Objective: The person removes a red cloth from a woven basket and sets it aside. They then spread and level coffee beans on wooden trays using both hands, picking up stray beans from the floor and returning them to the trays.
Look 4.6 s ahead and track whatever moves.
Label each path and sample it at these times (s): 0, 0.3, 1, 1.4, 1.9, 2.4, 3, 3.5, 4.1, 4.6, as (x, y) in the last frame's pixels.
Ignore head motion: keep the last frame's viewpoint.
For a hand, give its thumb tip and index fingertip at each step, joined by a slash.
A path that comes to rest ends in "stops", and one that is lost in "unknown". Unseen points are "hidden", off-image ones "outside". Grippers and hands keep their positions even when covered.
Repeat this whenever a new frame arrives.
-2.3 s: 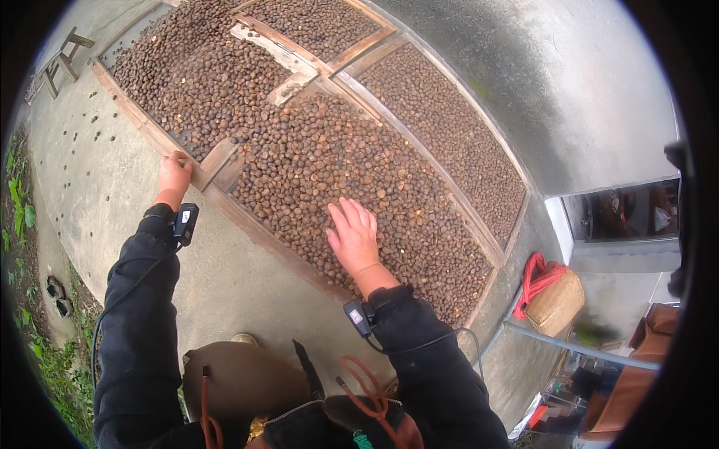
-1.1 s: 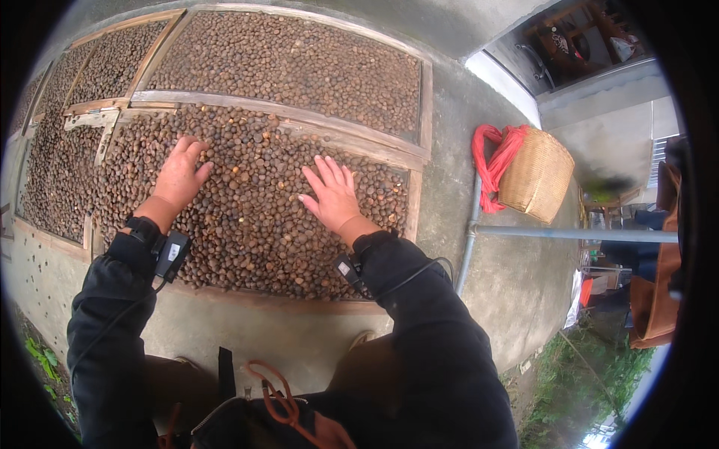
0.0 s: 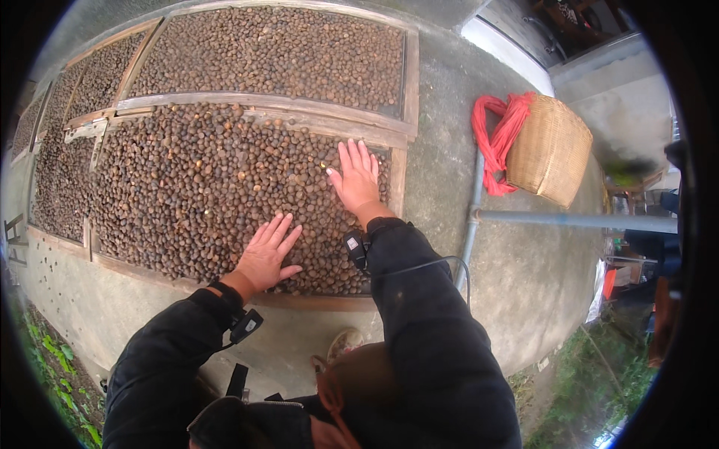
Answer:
round brown nut: hidden hidden (272, 335) (288, 335) hidden hidden hidden hidden hidden hidden
left hand: (299, 269)/(298, 228) (307, 273)/(315, 243) (284, 316)/(278, 303) (272, 353)/(285, 338) (308, 352)/(311, 349) (310, 358)/(319, 354) (319, 355)/(319, 351) (275, 219)/(282, 195) (170, 195)/(176, 171) (147, 175)/(147, 155)
right hand: (329, 172)/(341, 145) (330, 203)/(335, 176) (350, 267)/(339, 248) (328, 282)/(322, 264) (304, 272)/(296, 262) (354, 261)/(345, 249) (355, 286)/(349, 276) (331, 233)/(327, 208) (308, 211)/(304, 184) (326, 245)/(324, 218)

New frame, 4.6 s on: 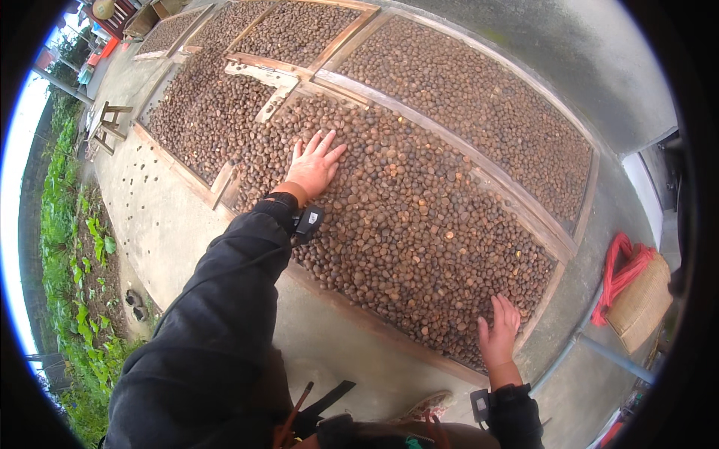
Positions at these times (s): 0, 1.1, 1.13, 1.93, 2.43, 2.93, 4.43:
left hand: (334, 166)/(343, 146) (141, 405)/(154, 409) (137, 400)/(151, 403) (81, 245)/(94, 251) (101, 225)/(111, 233) (102, 234)/(114, 241) (98, 220)/(108, 222)
right hand: (483, 321)/(495, 299) (351, 444)/(373, 408) (345, 437)/(367, 400) (209, 251)/(231, 232) (165, 236)/(177, 226) (170, 238)/(172, 232) (162, 186)/(163, 183)

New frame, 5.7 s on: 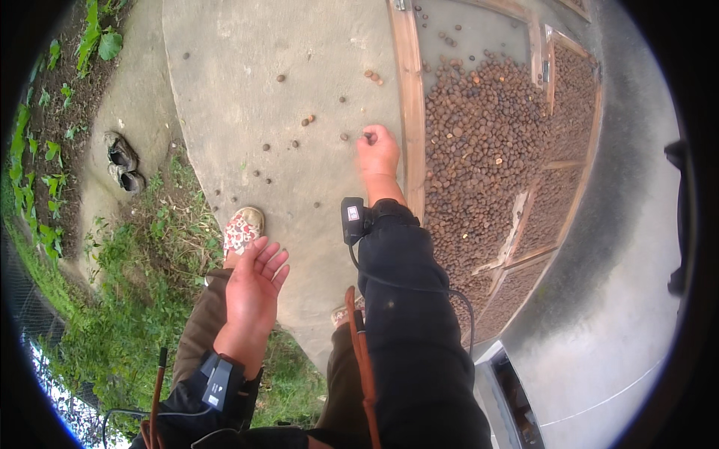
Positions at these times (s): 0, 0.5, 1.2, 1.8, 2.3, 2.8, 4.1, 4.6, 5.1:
left hand: (251, 246)/(266, 240) (244, 244)/(261, 237) (250, 242)/(268, 237) (231, 239)/(248, 231) (223, 234)/(240, 227) (234, 238)/(251, 233) (231, 241)/(248, 233) (218, 238)/(234, 229) (217, 240)/(235, 231)
right hand: (369, 132)/(375, 125) (372, 83)/(373, 67) (416, 107)/(424, 100) (346, 105)/(346, 94) (332, 128)/(335, 110) (317, 130)/(311, 121) (366, 176)/(378, 166) (325, 203)/(328, 195) (391, 187)/(394, 183)

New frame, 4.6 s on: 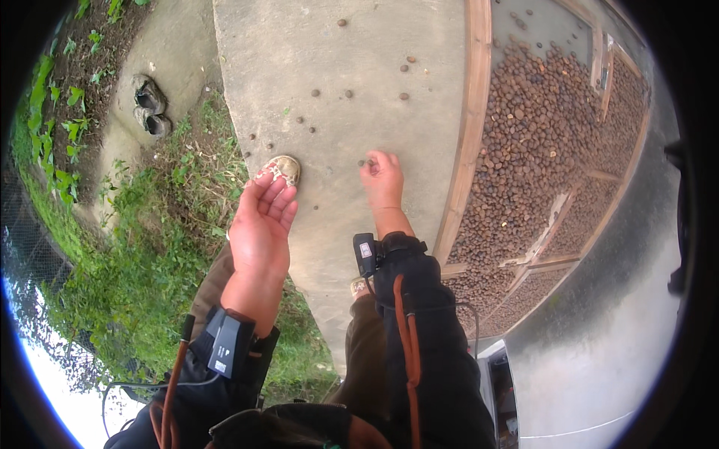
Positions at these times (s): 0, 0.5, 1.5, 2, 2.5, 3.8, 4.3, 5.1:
left hand: (250, 183)/(269, 175) (248, 185)/(270, 178) (207, 179)/(230, 171) (226, 179)/(249, 172) (237, 169)/(263, 163) (251, 176)/(276, 170) (233, 179)/(260, 170) (230, 182)/(257, 171)
right hand: (368, 164)/(372, 155) (442, 158)/(444, 154) (316, 210)/(318, 205) (414, 124)/(421, 117) (407, 99)/(416, 93) (367, 100)/(372, 91) (332, 96)/(332, 88) (423, 106)/(434, 99)

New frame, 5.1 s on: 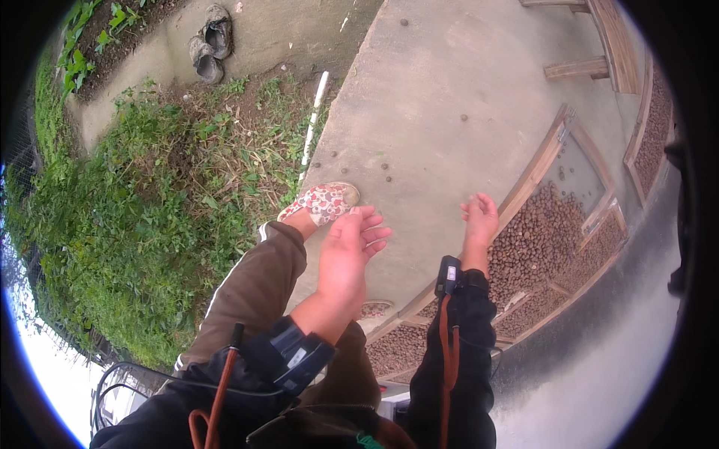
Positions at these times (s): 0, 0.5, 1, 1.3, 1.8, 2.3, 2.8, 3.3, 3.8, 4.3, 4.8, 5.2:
left hand: (354, 210)/(372, 210) (340, 207)/(358, 207) (340, 210)/(359, 208) (331, 209)/(351, 207) (309, 198)/(332, 197) (311, 196)/(332, 195) (343, 197)/(359, 197) (344, 181)/(361, 182) (348, 188)/(364, 187) (174, 150)/(188, 145) unknown
right hand: (471, 200)/(479, 198) (385, 172)/(388, 166) (507, 232)/(515, 235) (388, 189)/(392, 181) (338, 162)/(337, 155) (321, 172)/(316, 167) (493, 213)/(502, 212) (452, 117)/(459, 110) (461, 201)/(462, 199) (455, 338)/(457, 329) (380, 360)/(384, 352) (476, 348)/(471, 336)

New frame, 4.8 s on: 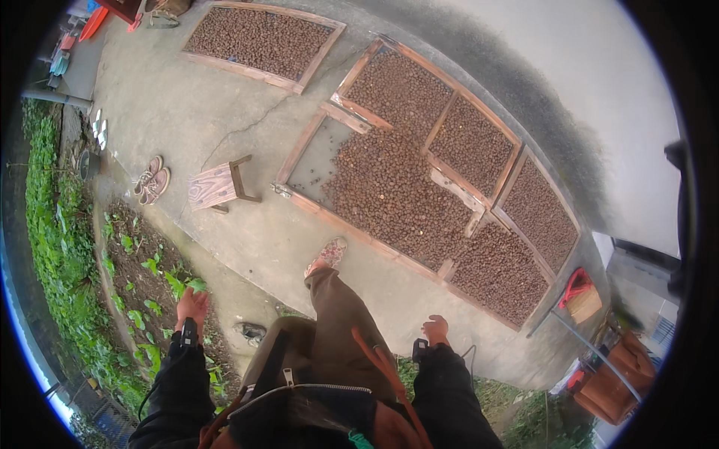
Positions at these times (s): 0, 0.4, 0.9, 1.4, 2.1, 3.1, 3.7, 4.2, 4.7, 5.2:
left hand: (187, 288)/(193, 287) (203, 130)/(205, 131) (307, 75)/(306, 80) (348, 96)/(346, 97) (412, 94)/(413, 95) (390, 106)/(392, 111) (387, 78)/(391, 85) (378, 68)/(383, 77) (380, 83)/(384, 91) (376, 76)/(380, 85)
right hand: (424, 324)/(427, 316) (393, 279)/(400, 271) (320, 281)/(324, 280) (251, 307)/(250, 306) (248, 264)/(251, 271) (276, 273)/(275, 271) (374, 214)/(371, 213) (379, 195)/(384, 198) (369, 186)/(373, 183) (395, 160)/(410, 164)

